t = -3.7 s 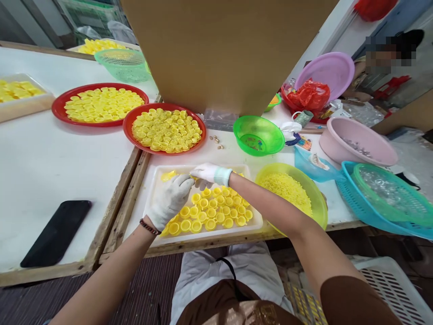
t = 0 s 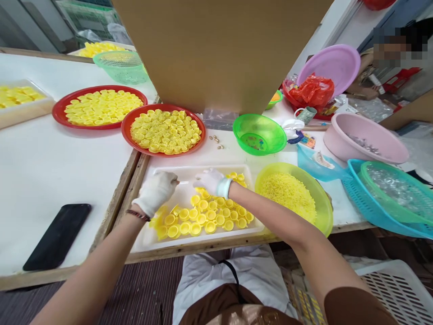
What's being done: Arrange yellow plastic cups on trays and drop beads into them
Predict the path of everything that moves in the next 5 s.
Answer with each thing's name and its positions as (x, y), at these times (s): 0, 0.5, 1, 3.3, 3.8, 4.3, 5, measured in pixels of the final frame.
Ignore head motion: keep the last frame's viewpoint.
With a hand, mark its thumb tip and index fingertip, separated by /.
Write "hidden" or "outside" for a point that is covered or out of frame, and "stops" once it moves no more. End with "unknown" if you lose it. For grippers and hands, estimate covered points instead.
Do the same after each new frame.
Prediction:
handful of yellow plastic cups: hidden hidden hidden hidden hidden (174, 191) (168, 209)
left hand: (178, 182)/(177, 186) (181, 188)/(182, 191) (163, 192)/(163, 193) (176, 217)/(170, 219) (196, 205)/(193, 194) (170, 200)/(167, 192) (164, 202)/(169, 202)
right hand: (205, 185)/(197, 186) (214, 176)/(208, 177) (179, 196)/(174, 197) unknown

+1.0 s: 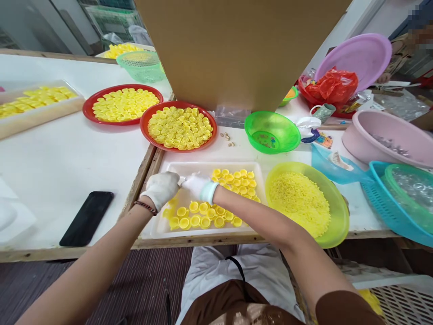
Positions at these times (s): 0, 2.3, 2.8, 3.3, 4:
handful of yellow plastic cups: hidden hidden hidden (186, 183) (180, 200)
left hand: (175, 184)/(175, 185) (187, 208)/(181, 210) (207, 197)/(204, 187) (183, 191)/(180, 184) (176, 193)/(180, 194)

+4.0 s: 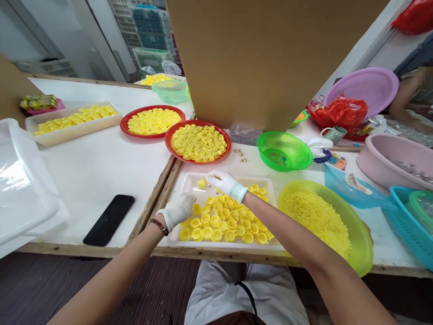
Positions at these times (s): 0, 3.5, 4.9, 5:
handful of yellow plastic cups: hidden (423, 273) (200, 190) (199, 190)
left hand: (193, 201)/(196, 203) (234, 176)/(238, 177) (209, 193)/(209, 188) (211, 190)/(207, 186)
right hand: (205, 179)/(206, 179) (428, 250)/(376, 241) (225, 178)/(228, 173) (223, 177)/(226, 174)

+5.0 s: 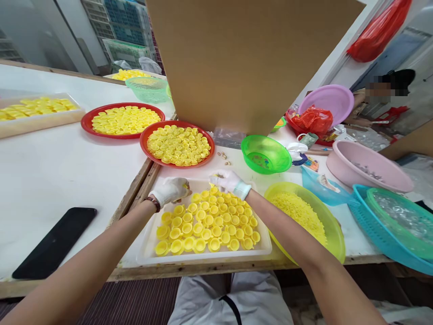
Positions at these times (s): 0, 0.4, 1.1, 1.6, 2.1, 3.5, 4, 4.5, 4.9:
handful of yellow plastic cups: (180, 198) (173, 194) (175, 192) (173, 192) (180, 188) hidden hidden hidden hidden
handful of yellow plastic cups: hidden hidden hidden hidden hidden hidden hidden (336, 257) (191, 209)
left hand: (193, 196)/(189, 192) (189, 180)/(183, 186) (189, 173)/(186, 183) (183, 174)/(182, 182) (187, 179)/(186, 182) (207, 208)/(199, 195) (201, 186)/(200, 187) (272, 222)/(295, 238) (190, 194)/(198, 192)
right hand: (206, 182)/(209, 179) (188, 187)/(186, 182) (184, 187)/(180, 180) (193, 188)/(189, 181) (182, 182)/(182, 182) unknown

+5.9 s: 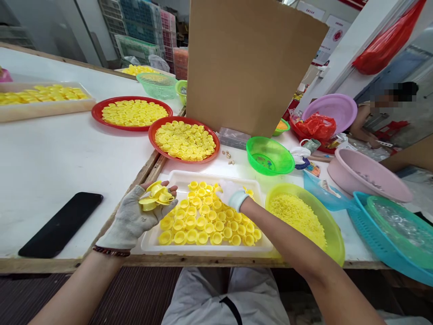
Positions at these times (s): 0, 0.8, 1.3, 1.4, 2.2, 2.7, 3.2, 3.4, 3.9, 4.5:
handful of yellow plastic cups: (156, 196) (167, 192) (150, 198) (146, 199) (133, 203) (162, 196) (162, 194) (161, 193) (161, 192) hidden
left hand: (153, 186)/(163, 183) (168, 178)/(174, 177) unknown
right hand: (218, 193)/(220, 189) (175, 187)/(172, 180) (182, 172)/(181, 177) (183, 178)/(184, 183) (171, 198)/(165, 198) (172, 186)/(162, 180) (183, 184)/(184, 186) (187, 184)/(188, 185) (188, 187)/(186, 187) (199, 170)/(199, 167)

